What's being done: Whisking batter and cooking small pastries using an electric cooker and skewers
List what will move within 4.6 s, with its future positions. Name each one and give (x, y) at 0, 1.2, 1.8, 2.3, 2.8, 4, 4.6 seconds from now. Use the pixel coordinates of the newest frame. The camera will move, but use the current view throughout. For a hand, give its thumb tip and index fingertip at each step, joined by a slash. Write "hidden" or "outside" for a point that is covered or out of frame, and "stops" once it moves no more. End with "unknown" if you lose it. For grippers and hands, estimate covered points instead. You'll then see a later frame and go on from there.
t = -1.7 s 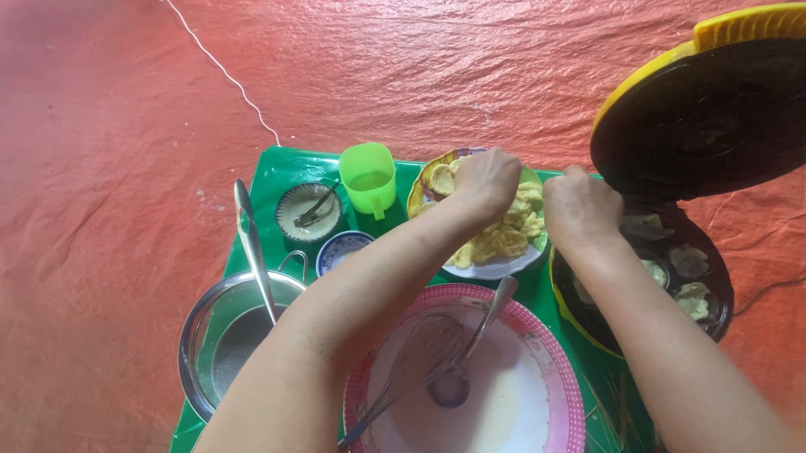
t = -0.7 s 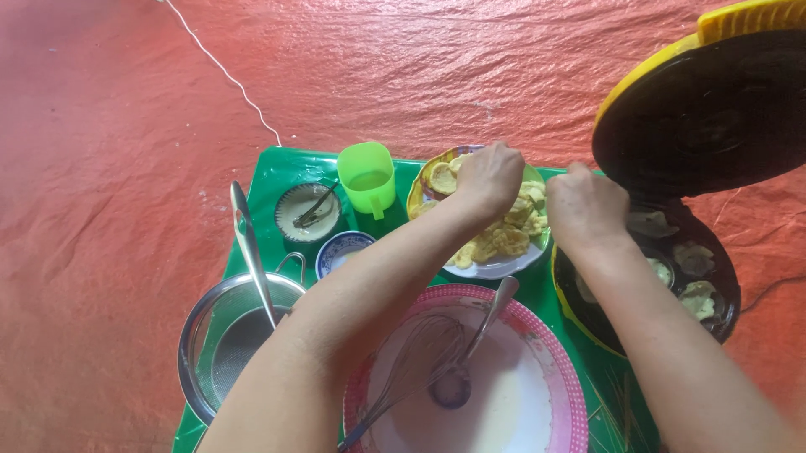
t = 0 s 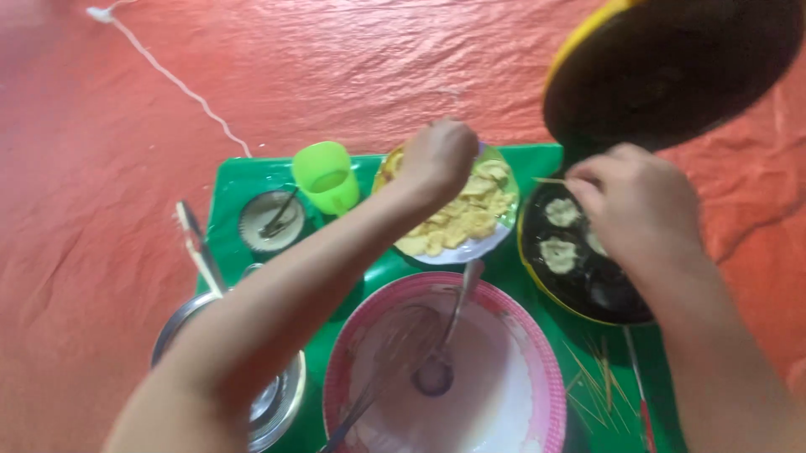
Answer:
small pastry: (558, 255) (558, 255) (563, 256) (565, 258) (577, 256) (606, 261) (628, 272)
thin wooden skewer: (550, 181) (607, 265) (597, 265) (596, 274) (596, 270) (598, 266) (615, 259)
left hand: (461, 152)/(460, 160) (533, 231)/(537, 240) (533, 235)/(539, 248) (527, 234)/(534, 244) (520, 243)/(529, 252) (520, 234)/(523, 243) (538, 218)/(542, 229)
right hand: (574, 181)/(574, 178) (630, 275)/(631, 271) (617, 275)/(617, 267) (612, 279)/(611, 271) (618, 275)/(615, 270) (616, 272)/(614, 262) (637, 271)/(640, 262)

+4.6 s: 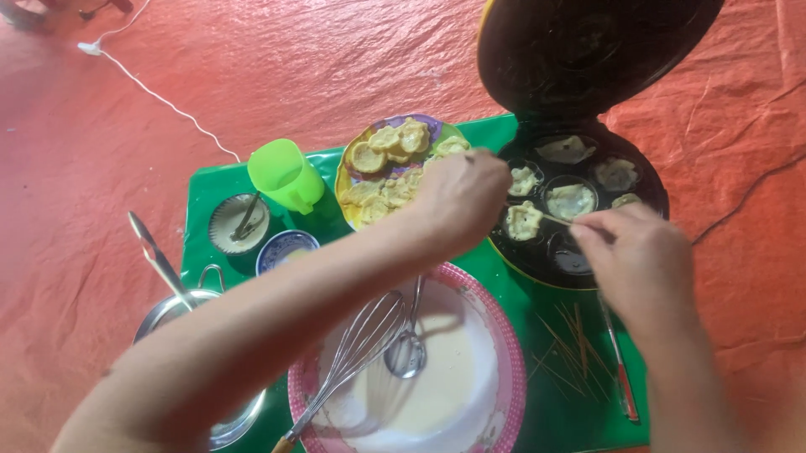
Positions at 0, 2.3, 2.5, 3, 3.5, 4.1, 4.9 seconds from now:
yellow electric cooker lid: (594, 40) (608, 37) (589, 84) (580, 199) stops
thin wooden skewer: (554, 219) hidden hidden hidden hidden hidden (456, 408)
thin wooden skewer: (508, 204) hidden (474, 153) (466, 217) (473, 206) (466, 327) (434, 421)
left hand: (473, 186)/(480, 197) (455, 190)/(472, 183) (455, 205)/(468, 205) (456, 228)/(469, 224) (455, 247)/(468, 242) (461, 377)/(477, 372) outside
right hand: (575, 228)/(579, 219) outside (639, 110)/(649, 43) (554, 314)/(578, 276) (542, 321)/(574, 256) (498, 417)/(512, 369) (468, 450)/(459, 440)

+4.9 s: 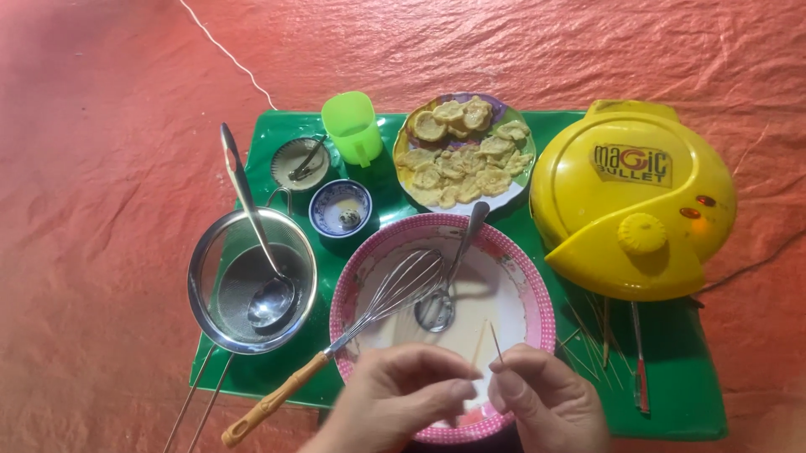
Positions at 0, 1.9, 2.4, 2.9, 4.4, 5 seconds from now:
thin wooden skewer: (495, 342) (567, 325) (564, 327) hidden hidden hidden
wire whisk with wooden handle: (346, 337) (346, 337) (346, 337) (346, 337) (340, 334) (329, 345)
metal spoon: (455, 267) (455, 267) (455, 267) (455, 267) (500, 295) (521, 324)
right hand: (502, 378)/(493, 370) (568, 341)/(578, 337) (574, 342)/(579, 337) (569, 317)/(577, 334) (526, 282)/(522, 277) (568, 301)/(554, 302)

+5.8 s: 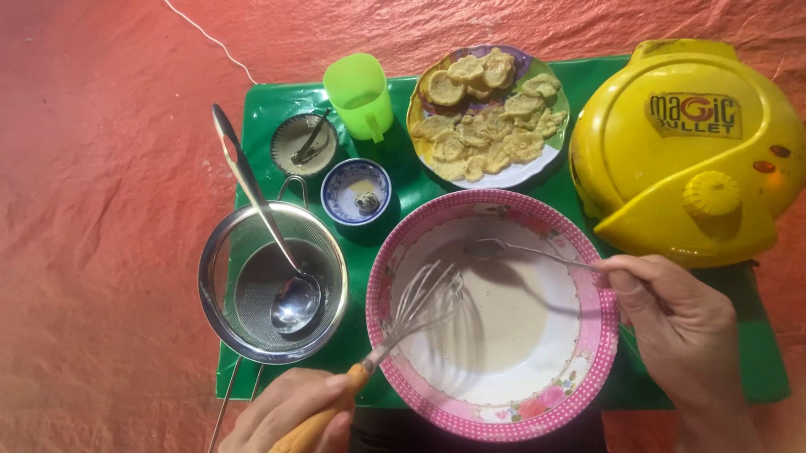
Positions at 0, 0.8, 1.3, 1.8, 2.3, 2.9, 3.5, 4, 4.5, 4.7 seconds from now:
wire whisk with wooden handle: (384, 347) (376, 357) (404, 364) (384, 339) (415, 373) (393, 350) (387, 360) (385, 363) (374, 384) (365, 373)
metal spoon: (552, 257) (522, 332) (566, 269) (562, 258) (562, 287) (592, 269) (567, 285) (556, 255) (514, 277) (542, 237)
left hand: (346, 396)/(347, 374) (359, 420)/(351, 384) (388, 420)/(381, 385) (372, 394)/(365, 362) (375, 435)/(367, 394) (371, 401)/(364, 373) (371, 409)/(362, 379) (369, 417)/(362, 384) outside (338, 441)/(317, 445)
right hand: (616, 276)/(602, 268) (564, 320)/(550, 315) (619, 287)/(613, 270) (634, 275)/(623, 259) (634, 284)/(620, 272) (653, 249)/(635, 252) (642, 271)/(623, 267) (614, 262)/(606, 247) (568, 264)/(550, 257) (596, 234)/(584, 227)

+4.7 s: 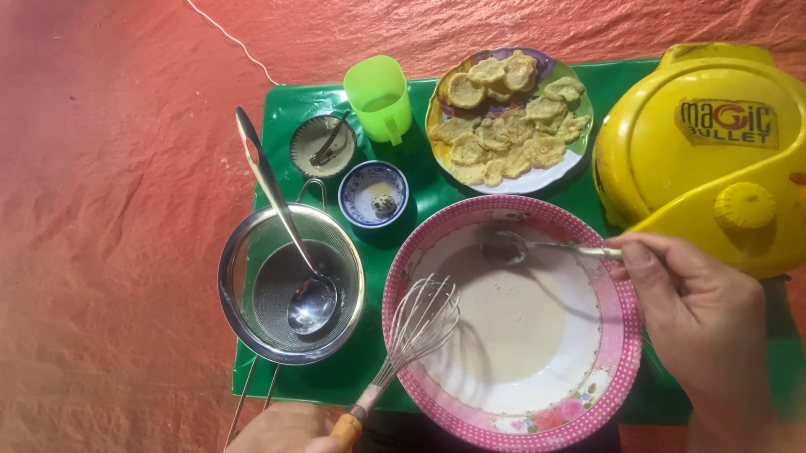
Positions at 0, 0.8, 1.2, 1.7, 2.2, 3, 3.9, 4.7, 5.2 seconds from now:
wire whisk with wooden handle: (382, 377) (377, 385) (414, 368) (427, 366) (422, 370) (381, 397) (391, 397) (337, 437) (337, 437)
metal spoon: (567, 248) (585, 286) (593, 237) (653, 313) (605, 279) (454, 356) (478, 401) outside outside
left hand: (354, 445)/(332, 448) (399, 410)/(369, 444) (391, 422)/(376, 390) (400, 422)/(389, 385) (402, 425)/(394, 390) outside/(366, 422) (349, 436)/(360, 408) outside outside/(141, 438)
right hand: (628, 249)/(615, 241) (607, 265)/(589, 266) (618, 222)/(607, 217) (663, 271)/(649, 295) (674, 276)/(650, 273) (701, 293)/(677, 296) (661, 322)/(659, 311) unknown

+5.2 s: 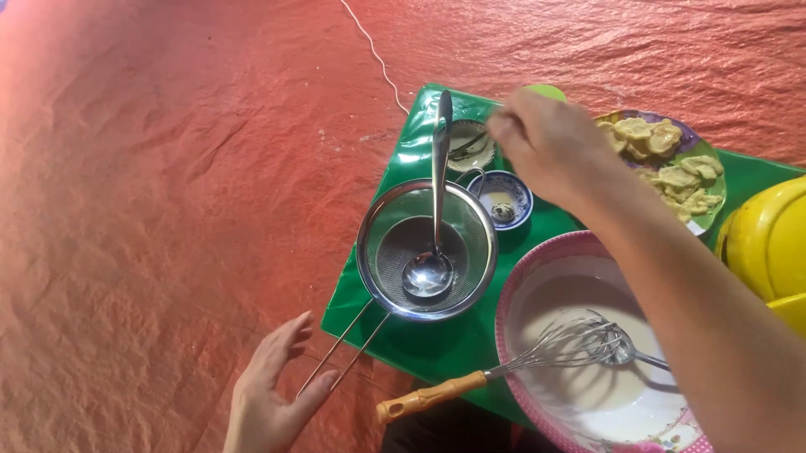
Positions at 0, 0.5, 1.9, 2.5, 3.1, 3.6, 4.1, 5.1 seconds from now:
steel ladle: (438, 194) (441, 193) (464, 261) (458, 290) (469, 290) (467, 290) (461, 280) (613, 231)
metal mesh strainer: (427, 249) (429, 249) (316, 211) (324, 212) (329, 213) (332, 212) (331, 213) (349, 180)
left hand: (333, 373)/(308, 316) (356, 371)/(375, 327) (289, 362)/(310, 332) (297, 364)/(317, 334) (296, 368)/(318, 335) (300, 368)/(323, 334) (299, 368)/(320, 333) (325, 326)/(344, 298)
right hand: (495, 116)/(503, 137) (434, 122)/(442, 122) (482, 316)/(467, 292) (489, 345)/(459, 333) (490, 364)/(468, 334) (468, 337)/(455, 311) (460, 319)/(446, 297) (682, 198)/(657, 193)

